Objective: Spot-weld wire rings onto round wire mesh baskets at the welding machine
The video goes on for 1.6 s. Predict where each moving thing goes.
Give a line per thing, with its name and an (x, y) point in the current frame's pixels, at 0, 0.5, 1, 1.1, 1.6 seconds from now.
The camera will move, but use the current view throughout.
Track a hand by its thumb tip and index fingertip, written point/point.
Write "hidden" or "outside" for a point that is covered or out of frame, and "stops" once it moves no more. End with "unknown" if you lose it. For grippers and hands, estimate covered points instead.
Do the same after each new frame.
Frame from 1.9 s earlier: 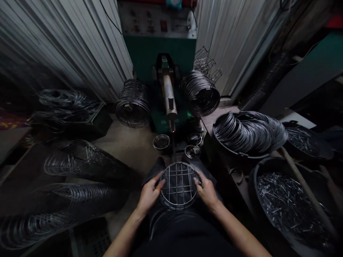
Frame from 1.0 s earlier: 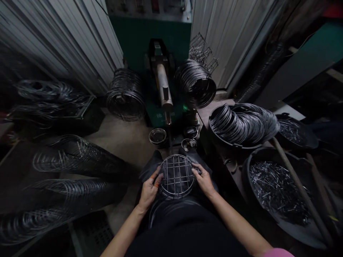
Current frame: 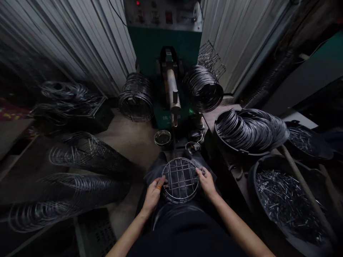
left hand: (163, 177)/(166, 180) (165, 174)/(165, 182) (160, 167)/(162, 168) (167, 159)/(167, 157) (176, 161)/(174, 156)

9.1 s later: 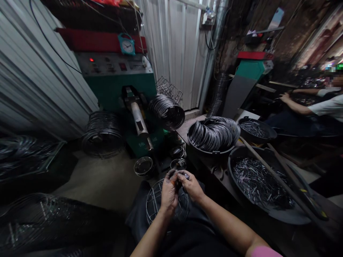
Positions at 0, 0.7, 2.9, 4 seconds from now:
left hand: (178, 173)/(173, 170) (158, 171)/(154, 168) (141, 199)/(143, 195) (149, 202)/(149, 195)
right hand: (177, 175)/(175, 175) (183, 170)/(185, 172) (189, 123)/(187, 123) (179, 184)/(176, 180)

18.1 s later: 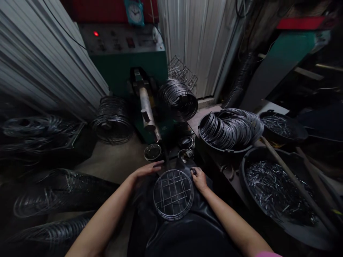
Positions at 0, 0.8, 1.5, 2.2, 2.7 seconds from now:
round wire mesh basket: (173, 194) (173, 193) (172, 194) (162, 185) (167, 185)
left hand: (162, 168)/(164, 162) (168, 176)/(171, 174) (168, 182)/(171, 170) (158, 188)/(158, 166) (164, 186)/(166, 166)
right hand: (192, 171)/(189, 169) (192, 171)/(189, 168) (194, 169)/(192, 168) (185, 177)/(183, 175) (178, 180)/(177, 180)

